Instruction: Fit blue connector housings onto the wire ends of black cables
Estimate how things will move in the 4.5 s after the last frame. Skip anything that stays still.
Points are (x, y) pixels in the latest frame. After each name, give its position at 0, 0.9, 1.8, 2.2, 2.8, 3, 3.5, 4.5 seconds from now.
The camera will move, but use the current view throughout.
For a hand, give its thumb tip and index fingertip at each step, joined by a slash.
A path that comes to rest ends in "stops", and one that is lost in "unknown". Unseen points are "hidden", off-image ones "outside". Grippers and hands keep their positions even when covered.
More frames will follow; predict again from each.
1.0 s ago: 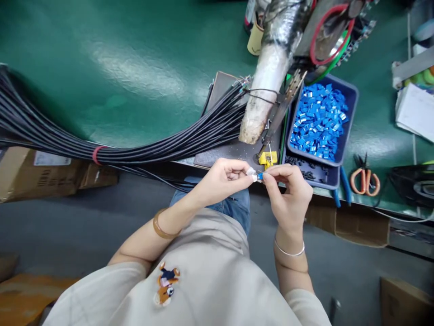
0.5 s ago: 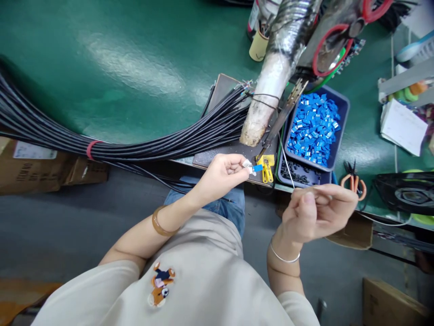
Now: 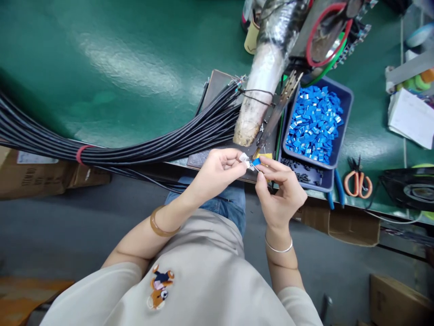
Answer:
black cable with wire ends: (237, 163) (236, 163) (248, 169) (248, 166) (248, 169) (247, 168) (248, 166) hidden
thin silver solder wire: (263, 149) (265, 149) (267, 150) (265, 150) (266, 152) (265, 152) (265, 151) (284, 139)
left hand: (251, 165)/(243, 172) (250, 166)/(244, 172) (244, 172)/(252, 171) (245, 169)/(250, 167) (246, 173)/(251, 172) (245, 170)/(250, 170) (244, 170)/(250, 167) (227, 187)/(231, 187)
right hand: (258, 176)/(261, 178) (256, 177)/(258, 181) (258, 179)/(259, 181) (256, 173)/(258, 176) (257, 179)/(259, 182) (256, 176)/(256, 177) (256, 175)/(257, 179) (268, 171)/(268, 168)

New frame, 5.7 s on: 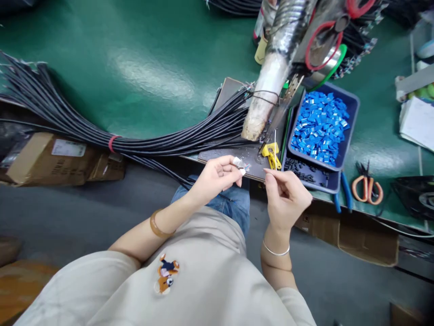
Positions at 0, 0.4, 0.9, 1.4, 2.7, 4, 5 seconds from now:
black cable with wire ends: (234, 168) (241, 168) (243, 171) (244, 172) (259, 187) (242, 167) (245, 173)
thin silver solder wire: (275, 148) (269, 156) (268, 155) (269, 155) (298, 137) (271, 155) (269, 153)
left hand: (248, 172)/(241, 172) (255, 176)/(250, 172) (255, 176)/(246, 190) (255, 178)/(245, 191) (257, 191)/(258, 197) (259, 172)/(249, 175) (257, 177)/(252, 181)
right hand: (268, 175)/(264, 172) (257, 172)/(254, 169) (257, 174)/(255, 167) (256, 172)/(255, 176) (294, 176)/(290, 181) (262, 178)/(256, 168) (262, 175)/(260, 174)

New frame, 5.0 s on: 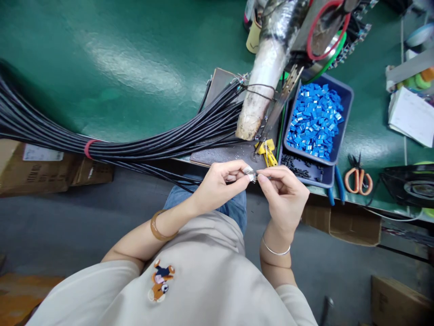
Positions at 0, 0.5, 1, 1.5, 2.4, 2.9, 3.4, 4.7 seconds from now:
black cable with wire ends: (241, 174) (237, 183) (236, 182) (210, 180) (234, 167) (235, 168) (239, 226) (238, 162)
thin silver solder wire: (267, 152) (270, 148) (269, 148) (296, 142) (301, 115) (302, 120) (307, 115) (306, 117)
left hand: (254, 178)/(249, 182) (248, 186)/(247, 183) (249, 186)/(248, 187) (214, 184)/(212, 188) (248, 172)/(246, 172) (251, 174)/(245, 174) (244, 236)/(243, 250) (249, 169)/(245, 166)
right hand: (260, 175)/(257, 174) (255, 181)/(253, 182) (256, 182)/(258, 187) (315, 179)/(310, 177) (307, 150)/(313, 152) (311, 149)/(316, 151) (318, 144)/(321, 148) (320, 143)/(326, 149)

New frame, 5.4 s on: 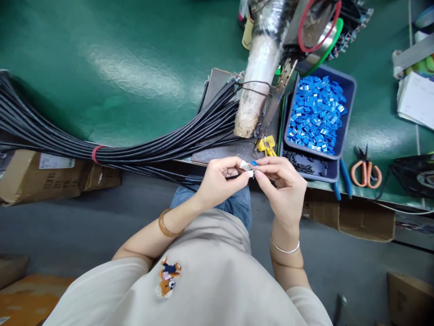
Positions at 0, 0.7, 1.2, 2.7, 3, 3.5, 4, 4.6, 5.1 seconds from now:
black cable with wire ends: (239, 170) (238, 175) (238, 176) (237, 164) (238, 162) (239, 159) stops
blue connector housing: (254, 164) (252, 166) (252, 167) (257, 162) (255, 159) (255, 156) (253, 153) (252, 154) (256, 154)
thin silver solder wire: (265, 146) (265, 147) (264, 148) (268, 147) (269, 143) (269, 141) (267, 141) (267, 142) (276, 144)
left hand: (253, 176)/(248, 176) (252, 178)/(249, 179) (252, 179)/(251, 183) (250, 169)/(245, 170) (250, 165)/(244, 171) (252, 161)/(246, 168) (253, 157)/(253, 161) (251, 160)/(244, 166) (250, 160)/(244, 164)
right hand: (256, 173)/(255, 169) (256, 176)/(254, 174) (257, 177)/(255, 175) (261, 172)/(264, 173) (258, 169)/(258, 172) (257, 166)/(257, 168) (256, 161)/(256, 164) (254, 164)/(254, 168) (289, 167)/(300, 156)

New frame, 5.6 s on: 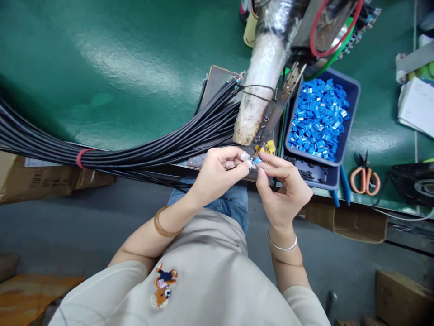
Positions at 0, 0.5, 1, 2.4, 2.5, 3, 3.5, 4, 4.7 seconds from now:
black cable with wire ends: (239, 162) (238, 163) (238, 161) (235, 172) (236, 172) (236, 172) (236, 179) stops
blue connector housing: (257, 161) (256, 163) (257, 161) (252, 175) (252, 175) (254, 172) (256, 180) (250, 182) (252, 180)
thin silver solder wire: (266, 147) (266, 148) (264, 149) (269, 161) (269, 161) (269, 163) (266, 157) stops
left hand: (252, 165)/(247, 169) (250, 169)/(245, 171) (251, 167)/(245, 171) (250, 178)/(246, 177) (250, 178)/(246, 177) (252, 179)/(246, 178) (247, 182)/(247, 183) (248, 185)/(244, 186) (250, 186)/(242, 185)
right hand: (258, 172)/(261, 174) (258, 174)/(261, 177) (258, 173)/(259, 176) (256, 183)/(255, 187) (255, 183)/(254, 187) (263, 181)/(265, 183) (260, 181)/(264, 184) (257, 185)/(254, 183) (258, 184)/(257, 186)

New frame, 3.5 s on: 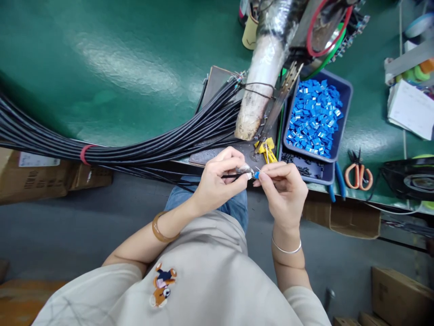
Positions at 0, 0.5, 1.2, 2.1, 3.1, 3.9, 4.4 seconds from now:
black cable with wire ends: (237, 174) (236, 175) (235, 172) (236, 176) (236, 171) (239, 160) (238, 157)
blue connector housing: (257, 175) (251, 176) (253, 174) (253, 180) (254, 173) (258, 160) (258, 157)
thin silver solder wire: (267, 152) (265, 153) (267, 153) (266, 153) (264, 152) (271, 142) (269, 144)
left hand: (248, 176)/(248, 178) (249, 180)/(245, 180) (251, 180)/(244, 180) (251, 184)/(242, 183) (248, 175)/(245, 176) (251, 162)/(245, 165) (251, 158)/(248, 162)
right hand: (260, 175)/(265, 178) (257, 179)/(255, 177) (259, 178)/(258, 180) (264, 174)/(260, 176) (259, 169)/(260, 168) stops

